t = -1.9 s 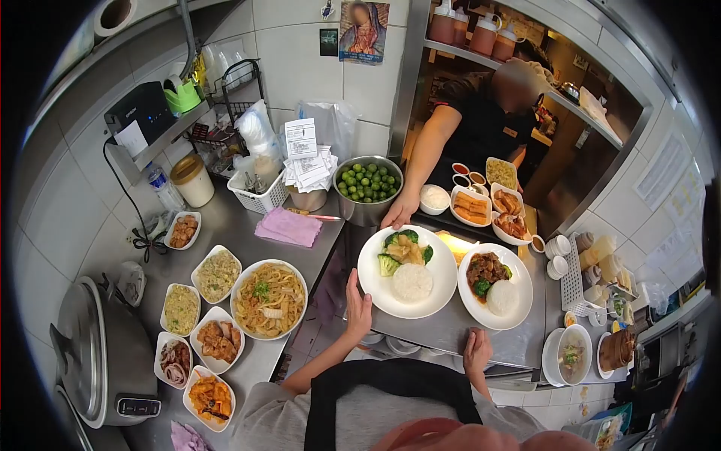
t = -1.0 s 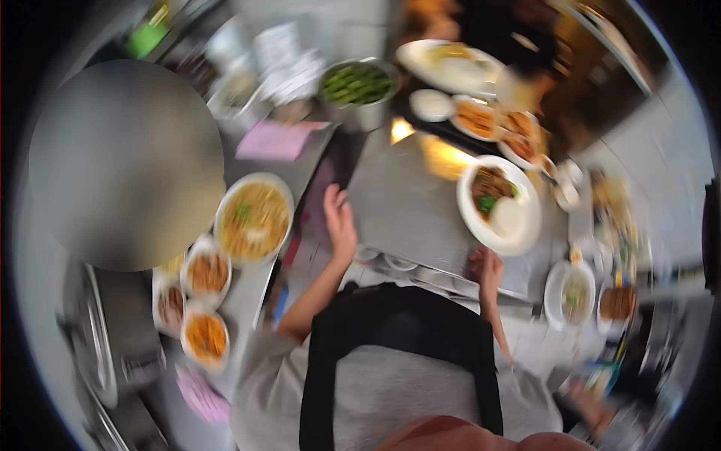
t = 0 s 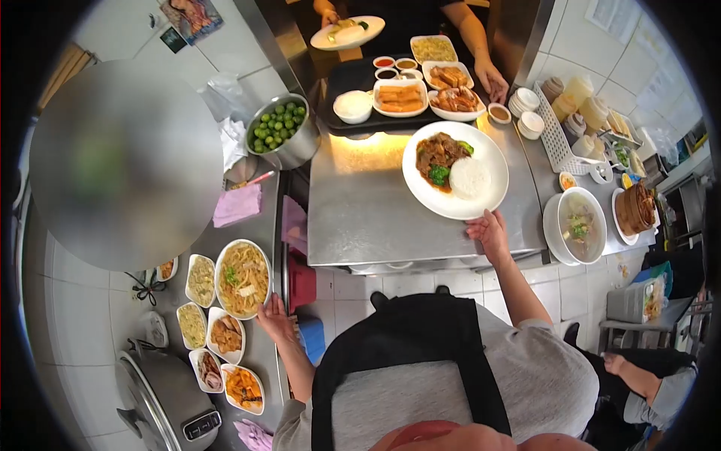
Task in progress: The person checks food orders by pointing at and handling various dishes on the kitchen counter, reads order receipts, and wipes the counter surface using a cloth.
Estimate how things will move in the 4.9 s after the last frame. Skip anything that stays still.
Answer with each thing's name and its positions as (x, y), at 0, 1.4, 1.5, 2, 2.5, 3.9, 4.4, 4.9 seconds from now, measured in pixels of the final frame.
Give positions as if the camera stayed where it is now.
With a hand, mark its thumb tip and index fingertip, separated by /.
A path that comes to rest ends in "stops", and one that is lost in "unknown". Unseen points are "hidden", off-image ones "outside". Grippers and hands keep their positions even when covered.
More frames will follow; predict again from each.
square white dish of fried pork pieces: (167, 268) (167, 268) (167, 268) (166, 259) (167, 264) (319, 212) (364, 217) (359, 215)
left hand: (258, 304)/(258, 302) (264, 323)/(264, 317) (255, 334)/(260, 323) (165, 278)/(170, 277) (167, 268)/(168, 269) (288, 238)/(296, 221) (326, 231)/(338, 219) (329, 237)/(333, 221)
right hand: (487, 210)/(481, 207) (491, 208)/(502, 196) (491, 206)/(503, 195) (495, 207)/(507, 199) (498, 205)/(505, 200) (551, 243)/(560, 249) (551, 248)/(563, 252) (554, 250)/(564, 257)

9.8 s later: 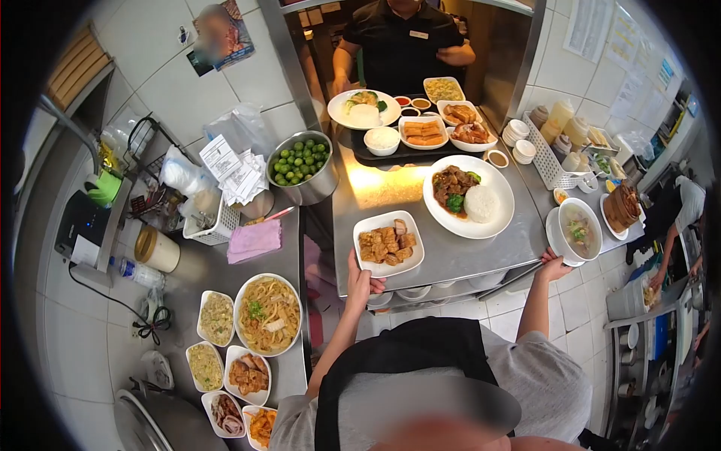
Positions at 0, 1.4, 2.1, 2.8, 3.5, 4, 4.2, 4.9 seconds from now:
white plate of beef, broccoli and rice: (469, 196) (468, 194) (403, 145) (449, 151) stops
square white dish of fried pork pieces: (389, 244) (386, 249) (390, 266) (390, 264) (402, 260) (402, 259) (402, 259) (408, 254)
white soup bowl on a saucer: (578, 230) (578, 230) (578, 230) (578, 230) (567, 238) (559, 237) (550, 232) (522, 207)
left hand: (366, 273)/(355, 251) (367, 278)/(354, 255) (369, 296)/(356, 271) (374, 294)/(361, 271) (393, 293)/(375, 274) (396, 292)/(379, 274) (394, 292)/(376, 274) (395, 289)/(375, 268)
right hand: (562, 254)/(570, 255) (494, 226)/(499, 221) (418, 169)/(431, 162) (507, 258)/(501, 262) (580, 253)/(577, 250) (572, 258)/(570, 250) (565, 252)/(562, 246) (540, 230)/(538, 224)

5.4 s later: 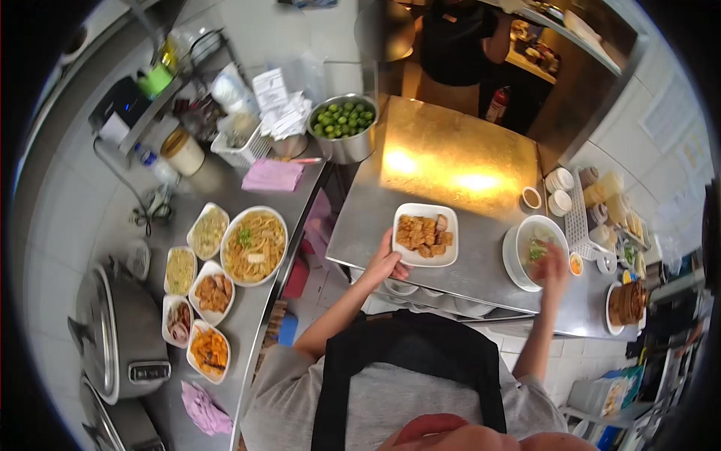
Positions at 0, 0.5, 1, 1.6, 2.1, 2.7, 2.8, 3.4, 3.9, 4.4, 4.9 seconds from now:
square white dish of fried pork pieces: (425, 235) (433, 232) (431, 230) (431, 229) (431, 168) (428, 153) stops
large round bowl of stir-fried noodles: (254, 246) (254, 246) (256, 248) (255, 249) (368, 233) (400, 218) stops
square white dish of fried rice: (208, 230) (208, 230) (208, 230) (208, 230) (208, 230) (208, 230) (208, 230) (208, 230) (228, 215) (454, 167) (484, 180)
left hand: (397, 255)/(389, 227) (306, 285)/(306, 277) (243, 297)/(250, 291) (261, 284)/(250, 274) (346, 266)/(339, 247) (340, 251)/(337, 238) (326, 250)/(324, 237) (230, 247)/(228, 247) (240, 229)/(235, 226) (446, 181)/(444, 168) (485, 198)/(486, 196)
right hand: (552, 254)/(550, 244) (469, 251)/(466, 241) (461, 250)/(458, 238) (460, 252)/(461, 234) (452, 182)/(454, 180) (473, 230)/(472, 222) (473, 246)/(475, 239) (457, 215)/(453, 214) (462, 220)/(458, 216) (471, 194)/(480, 181) (499, 198)/(499, 191)

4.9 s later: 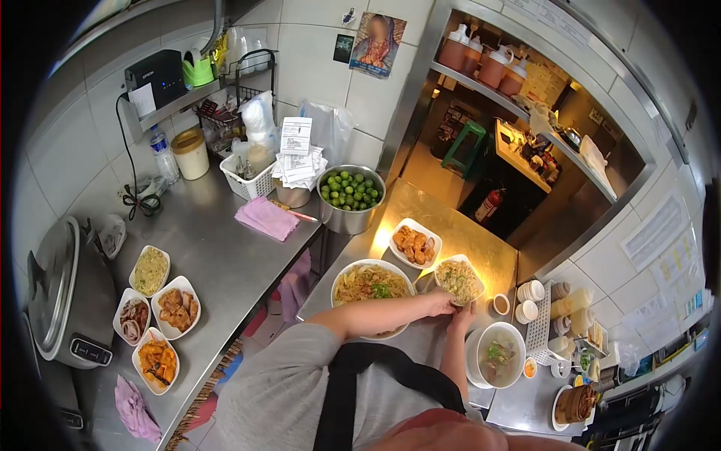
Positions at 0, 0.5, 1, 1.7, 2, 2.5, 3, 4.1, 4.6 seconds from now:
bamboo steamer of meat on a white plate: (575, 406) (575, 406) (575, 406) (575, 406) (572, 403) (558, 406) (550, 408) (432, 355) (440, 331)
white paper order receipt: hidden hidden hidden (423, 367) (464, 410) (516, 408) (543, 387) (385, 349) (362, 371)
left hand: (455, 297)/(457, 294) (273, 286)/(280, 276) unknown
right hand: (468, 299)/(470, 292) (428, 104)/(438, 79) unknown

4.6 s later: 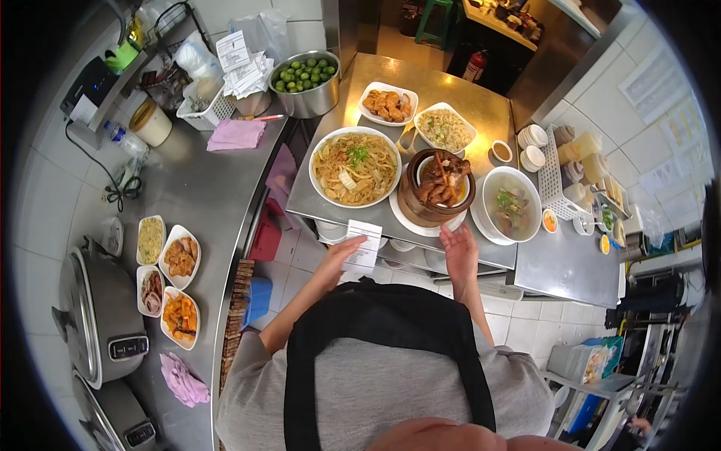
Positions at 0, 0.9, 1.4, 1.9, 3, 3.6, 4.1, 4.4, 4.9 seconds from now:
white paper order receipt: (362, 245) (219, 193) (220, 198) (220, 198) (220, 196) (218, 194) (218, 194) (218, 199) (211, 61)
left hand: (357, 246)/(365, 238) (227, 211)/(217, 192) (227, 212)/(213, 197) (228, 212)/(214, 197) (230, 215)/(213, 197) (228, 210)/(211, 197) (230, 210)/(212, 197) (219, 208)/(204, 194) (214, 218)/(206, 205)
right hand: (464, 229)/(458, 221) (235, 207)/(227, 202) (233, 199)/(226, 194) (235, 200)/(227, 195) (231, 216)/(224, 214) (237, 207)/(228, 200) (231, 205)/(228, 204) (237, 185)/(228, 173) (216, 70)/(211, 68)

